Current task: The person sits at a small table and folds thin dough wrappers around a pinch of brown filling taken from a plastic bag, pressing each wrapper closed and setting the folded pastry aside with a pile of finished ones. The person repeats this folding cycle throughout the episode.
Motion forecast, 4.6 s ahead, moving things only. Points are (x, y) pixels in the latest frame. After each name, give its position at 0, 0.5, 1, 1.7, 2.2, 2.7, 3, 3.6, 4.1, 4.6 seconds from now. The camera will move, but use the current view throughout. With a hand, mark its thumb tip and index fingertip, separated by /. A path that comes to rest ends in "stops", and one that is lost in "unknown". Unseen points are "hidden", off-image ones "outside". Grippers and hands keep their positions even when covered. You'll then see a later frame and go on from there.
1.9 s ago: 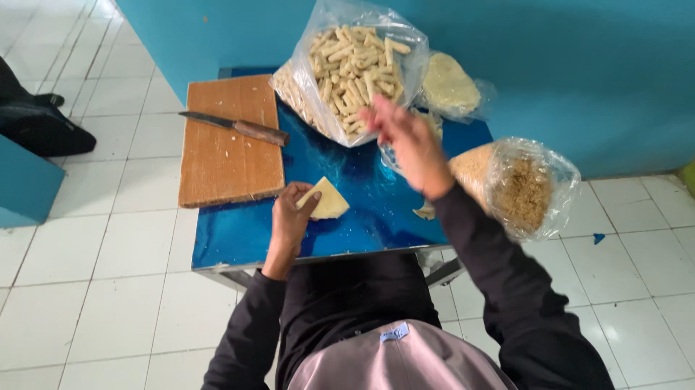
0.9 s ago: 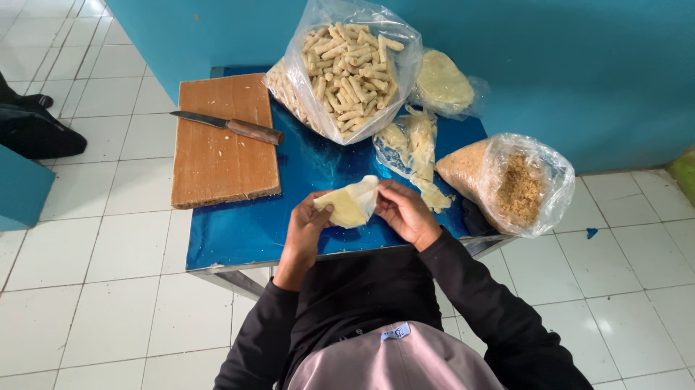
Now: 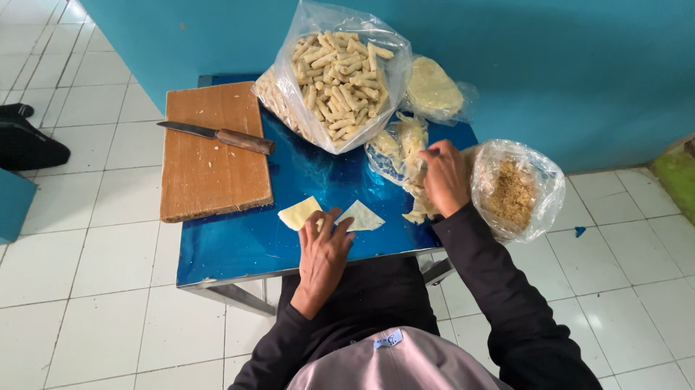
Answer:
left hand: (352, 235)/(350, 218) (351, 237)/(348, 221) (353, 236)/(349, 221) (353, 238)/(350, 222) (354, 239)/(350, 223) (351, 236)/(345, 220) (348, 227)/(338, 213) (348, 225)/(339, 218) stops
right hand: (429, 171)/(418, 152) (422, 118)/(431, 98) (423, 106)/(431, 82) (428, 167)/(427, 168) (428, 169)/(425, 171) (424, 172)/(414, 179) (410, 180)/(390, 185) (380, 210)/(363, 201) (385, 211)/(367, 194) (515, 195)/(502, 190)

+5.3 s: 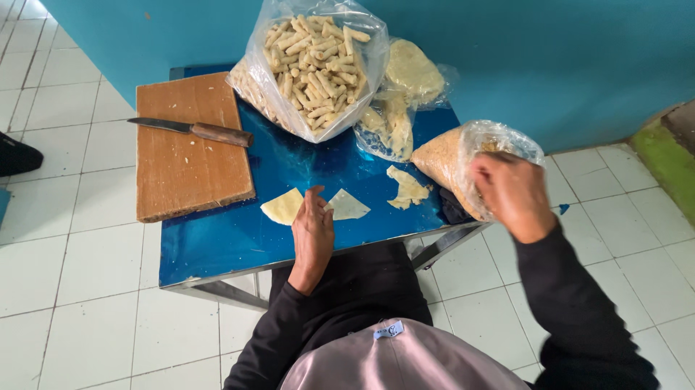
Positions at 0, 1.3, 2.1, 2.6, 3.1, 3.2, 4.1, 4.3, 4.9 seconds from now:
left hand: (329, 211)/(322, 188) (336, 217)/(338, 202) (340, 219)/(339, 207) (344, 225)/(341, 206) (344, 219)/(341, 206) (339, 212)/(339, 206) (343, 209)/(341, 202) (340, 206)/(338, 201) (337, 208)/(337, 197)
right hand: (477, 174)/(479, 175) (357, 208)/(350, 203) (368, 207)/(368, 198) (363, 212)/(353, 205) (355, 207)/(356, 207) (353, 202)/(356, 204) (347, 213)/(349, 206) (347, 206)/(348, 203) (345, 205)/(344, 198)

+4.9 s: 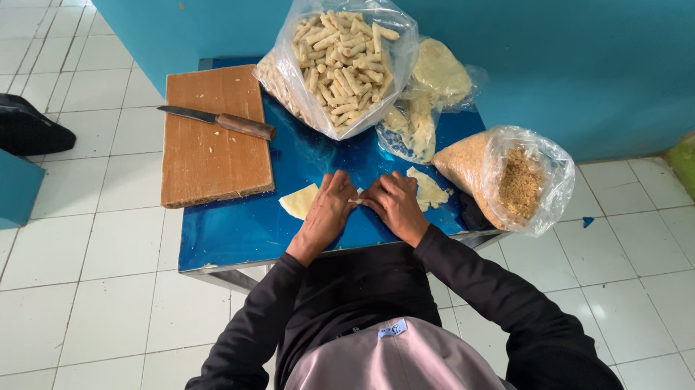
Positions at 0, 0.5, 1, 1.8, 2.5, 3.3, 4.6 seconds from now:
stack of yellow dough wrappers: (299, 202) (299, 202) (299, 202) (318, 197) (345, 205) (341, 209) (329, 222)
left hand: (354, 206)/(355, 195) (354, 195)/(354, 188) (347, 186)/(350, 179) (311, 194)/(301, 190) (345, 199)/(338, 190) (339, 203)/(336, 197) (315, 210)/(320, 198)
right hand: (362, 203)/(363, 196) (367, 194)/(366, 188) (366, 190)/(363, 183) (338, 189)/(333, 178) (359, 196)/(354, 201) (359, 199)/(354, 203) (329, 228)/(332, 199)

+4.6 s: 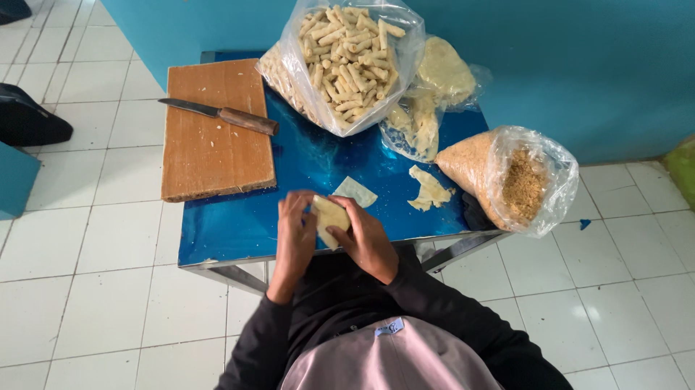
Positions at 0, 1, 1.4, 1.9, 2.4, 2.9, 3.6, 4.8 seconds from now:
stack of yellow dough wrappers: (330, 220) (414, 201) stops
thin dough wrapper: (355, 193) (378, 184) (359, 206) (358, 216) (358, 208) stops
left hand: (315, 208)/(320, 196) (370, 189)/(371, 185) (348, 184)/(359, 193) (355, 221)/(360, 204) (348, 202)/(349, 178) (365, 233)/(366, 214) (363, 232)/(365, 212) (344, 224)/(336, 208)
right hand: (329, 227)/(333, 197) (419, 196)/(423, 170) (368, 206)/(364, 182) (361, 210)/(365, 200) (370, 206)/(377, 199) (431, 138)/(421, 143) (431, 150)/(418, 153) (535, 174)/(522, 167)

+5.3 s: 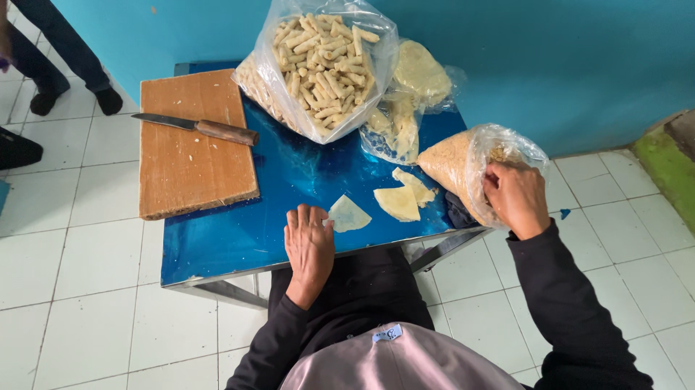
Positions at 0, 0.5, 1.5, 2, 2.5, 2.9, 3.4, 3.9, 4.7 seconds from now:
thin dough wrapper: (347, 214) (347, 214) (352, 211) (347, 210) (346, 207) (345, 208) (345, 209) (344, 209) (344, 201)
left hand: (331, 224)/(324, 217) (331, 217)/(326, 205) (339, 222)/(339, 208) (343, 228)/(345, 215) (340, 214)/(341, 213) (345, 219)/(343, 215) (346, 220)/(342, 209) (342, 218)/(341, 210) (340, 208)/(340, 197)
right hand: (483, 178)/(486, 171) (352, 209)/(357, 206) (392, 234)/(374, 226) (357, 228)/(352, 212) (356, 210)/(357, 210) (352, 217)/(353, 210) (350, 218)/(352, 212) (349, 215)/(352, 210) (354, 207)/(351, 199)

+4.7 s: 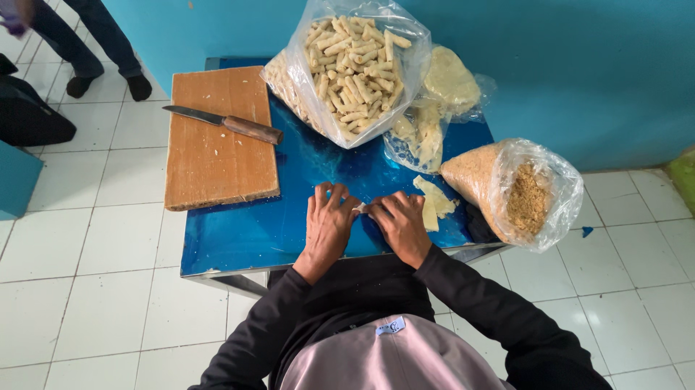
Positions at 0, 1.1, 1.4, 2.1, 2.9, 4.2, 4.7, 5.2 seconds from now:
stack of yellow dough wrappers: (429, 213) (429, 213) (410, 210) (422, 212) (358, 210) (321, 211) stops
thin dough wrapper: hidden hidden hidden hidden (391, 199) (367, 229) stops
left hand: (357, 214)/(358, 203) (353, 206)/(354, 194) (383, 210)/(385, 198) (421, 205)/(408, 197) (349, 205)/(341, 199) (353, 238)/(353, 228) (354, 236)/(345, 224) (355, 238)/(346, 226)
right hand: (371, 214)/(368, 206) (420, 126)/(413, 115) (405, 221)/(416, 207) (428, 203)/(425, 203) (411, 197)/(405, 196) (435, 167)/(419, 166) (392, 224)/(364, 214) (397, 225)/(362, 211)

